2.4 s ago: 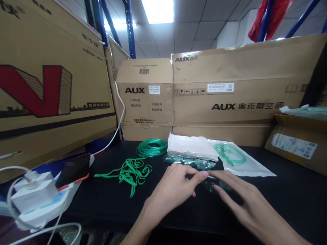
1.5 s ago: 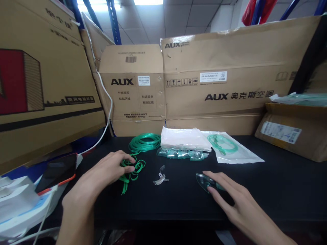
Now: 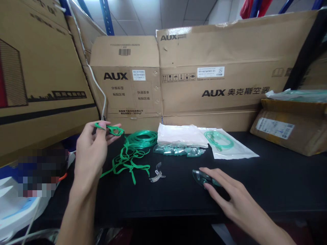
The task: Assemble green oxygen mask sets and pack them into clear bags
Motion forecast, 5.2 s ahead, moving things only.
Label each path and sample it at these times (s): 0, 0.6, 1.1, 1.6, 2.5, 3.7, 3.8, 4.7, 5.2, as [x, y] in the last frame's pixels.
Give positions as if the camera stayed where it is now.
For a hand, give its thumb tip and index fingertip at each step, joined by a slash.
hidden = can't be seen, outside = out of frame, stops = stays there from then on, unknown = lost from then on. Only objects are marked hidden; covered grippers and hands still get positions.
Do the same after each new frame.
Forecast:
clear green oxygen mask: [203, 178] [203, 178] [202, 178] [202, 178] [213, 172] [211, 170] [214, 172] stops
green elastic strap: [111, 131] [121, 142] [133, 156] [125, 143] [196, 172] [195, 164] stops
left hand: [105, 123]/[113, 124] [121, 136]/[123, 136] [139, 156]/[140, 155] [131, 136]/[131, 138] [186, 177]/[191, 173] [203, 197]/[204, 202] [202, 194]/[203, 199] [202, 172]/[207, 173] [202, 171]/[206, 171]
right hand: [207, 186]/[199, 169] [207, 186]/[199, 170] [207, 186]/[199, 168] [207, 186]/[199, 168] [220, 178]/[212, 168] [216, 195]/[207, 192] [218, 185]/[212, 174] [220, 174]/[215, 167] [218, 179]/[215, 171]

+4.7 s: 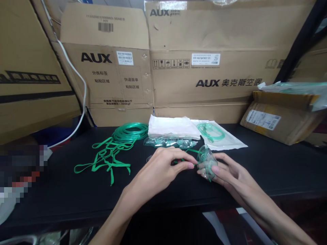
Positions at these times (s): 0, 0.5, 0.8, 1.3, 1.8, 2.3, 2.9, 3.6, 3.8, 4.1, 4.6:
clear green oxygen mask: [206, 163] [205, 165] [205, 172] [205, 182] [206, 180] [203, 177] [204, 178] [204, 175] [204, 176] [202, 171] [202, 169]
green elastic strap: [190, 154] [189, 156] [199, 155] [198, 155] [195, 157] [194, 157] [193, 161] [197, 166] stops
left hand: [193, 164]/[198, 166] [194, 164]/[197, 163] [195, 165]/[199, 163] [198, 170]/[202, 169] [202, 183]/[202, 171] [196, 174]/[205, 172] [202, 178]/[205, 174] [203, 179]/[202, 173] [201, 180]/[201, 173] [196, 176]/[198, 172] [192, 180]/[199, 173]
right hand: [212, 166]/[206, 159] [209, 171]/[206, 163] [204, 179]/[203, 164] [202, 171]/[199, 170] [205, 175]/[201, 178] [207, 175]/[203, 178] [208, 176]/[203, 176] [209, 176]/[204, 174] [209, 176]/[206, 176] [216, 173]/[214, 171] [206, 175]/[200, 173]

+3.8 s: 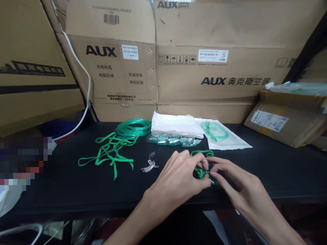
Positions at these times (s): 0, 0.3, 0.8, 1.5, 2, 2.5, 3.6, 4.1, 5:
clear green oxygen mask: [208, 174] [206, 169] [206, 167] [200, 172] [197, 181] [218, 164] [220, 161] [221, 167] [215, 166]
green elastic strap: [201, 165] [201, 164] [200, 163] [193, 162] [199, 164] [196, 162] [208, 168] [202, 168] [196, 153]
left hand: [205, 178]/[205, 171] [200, 174]/[202, 170] [196, 178]/[203, 171] [191, 176]/[194, 170] [198, 179]/[196, 173] [190, 176]/[190, 163] [204, 179]/[205, 178] [201, 168]/[198, 173] [195, 161]/[196, 165]
right hand: [213, 175]/[210, 175] [221, 172]/[218, 170] [210, 174]/[205, 171] [232, 170]/[226, 171] [204, 193]/[199, 164] [215, 164]/[208, 160] [214, 156]/[208, 167] [217, 163]/[208, 169] unknown

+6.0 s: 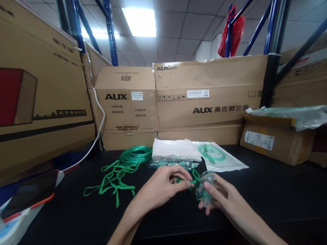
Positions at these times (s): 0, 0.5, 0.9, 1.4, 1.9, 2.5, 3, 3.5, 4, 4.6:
clear green oxygen mask: [206, 188] [207, 193] [210, 194] [211, 190] [208, 193] [207, 197] [212, 202] [211, 202] stops
green elastic strap: [193, 180] [194, 185] [196, 186] [197, 180] [195, 183] [191, 192] stops
left hand: [191, 183]/[193, 183] [194, 179]/[199, 182] [200, 179]/[198, 184] [200, 196]/[200, 191] [199, 188]/[194, 190] [198, 194]/[200, 199] [196, 206]/[200, 209] stops
right hand: [203, 181]/[198, 186] [205, 185]/[194, 190] [210, 183]/[195, 194] [213, 178]/[202, 190] [206, 184]/[202, 196] [205, 189]/[201, 196] [208, 194]/[208, 207] [206, 198]/[206, 205] [206, 200]/[202, 205] [204, 199]/[207, 206]

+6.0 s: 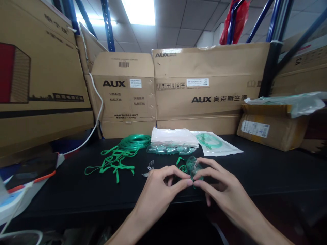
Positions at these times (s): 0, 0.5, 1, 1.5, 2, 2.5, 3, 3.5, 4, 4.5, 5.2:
clear green oxygen mask: [195, 170] [193, 170] [194, 170] [194, 171] [196, 171] [196, 173] [193, 172] [198, 180] [215, 158] [201, 160] [200, 161]
green elastic strap: [182, 167] [185, 175] [185, 183] [190, 181] [189, 181] [191, 178] [186, 184] [184, 181] [186, 163] [185, 170] [182, 171]
left hand: [192, 180]/[189, 182] [196, 189]/[193, 176] [193, 188]/[195, 182] [192, 185]/[193, 179] [193, 186]/[195, 179] [190, 185]/[192, 181] [188, 183]/[190, 179] [189, 170]/[187, 167] [177, 170]/[171, 174] [139, 140]/[141, 139] [145, 141]/[144, 138]
right hand: [196, 180]/[193, 184] [197, 178]/[193, 184] [199, 178]/[194, 185] [206, 172]/[203, 179] [197, 183]/[195, 183] [206, 173]/[205, 177] [231, 159]/[231, 164] [204, 186]/[188, 167] [211, 161]/[209, 150] [203, 163]/[201, 162] [199, 165]/[196, 163]

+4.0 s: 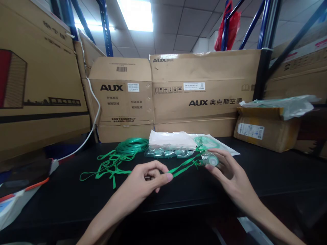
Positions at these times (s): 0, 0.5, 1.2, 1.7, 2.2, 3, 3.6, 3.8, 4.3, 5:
clear green oxygen mask: [210, 161] [197, 163] [196, 164] [196, 165] [196, 166] [198, 164] [221, 160] stops
green elastic strap: [183, 167] [182, 174] [180, 175] [180, 175] [180, 175] [180, 175] [210, 164] [214, 167] stops
coiled green oxygen tube: hidden hidden [135, 144] [132, 136] [133, 141] [134, 97] [180, 177] [176, 179] [174, 177] [179, 183]
left hand: [175, 174]/[168, 178] [136, 144]/[139, 143] [143, 144]/[142, 142] [138, 133]/[136, 134] [139, 138]/[136, 138] [134, 73]/[133, 78] [192, 199]/[193, 197] [186, 213]/[191, 190] [152, 206]/[185, 197] [151, 170]/[156, 167]
right hand: [208, 164]/[206, 153] [200, 166]/[199, 165] [196, 168]/[194, 166] [197, 169]/[194, 167] [197, 169]/[193, 168] [197, 167]/[194, 165] [220, 165]/[216, 154] [220, 169]/[215, 150] [188, 180]/[180, 185] [197, 177]/[182, 181]

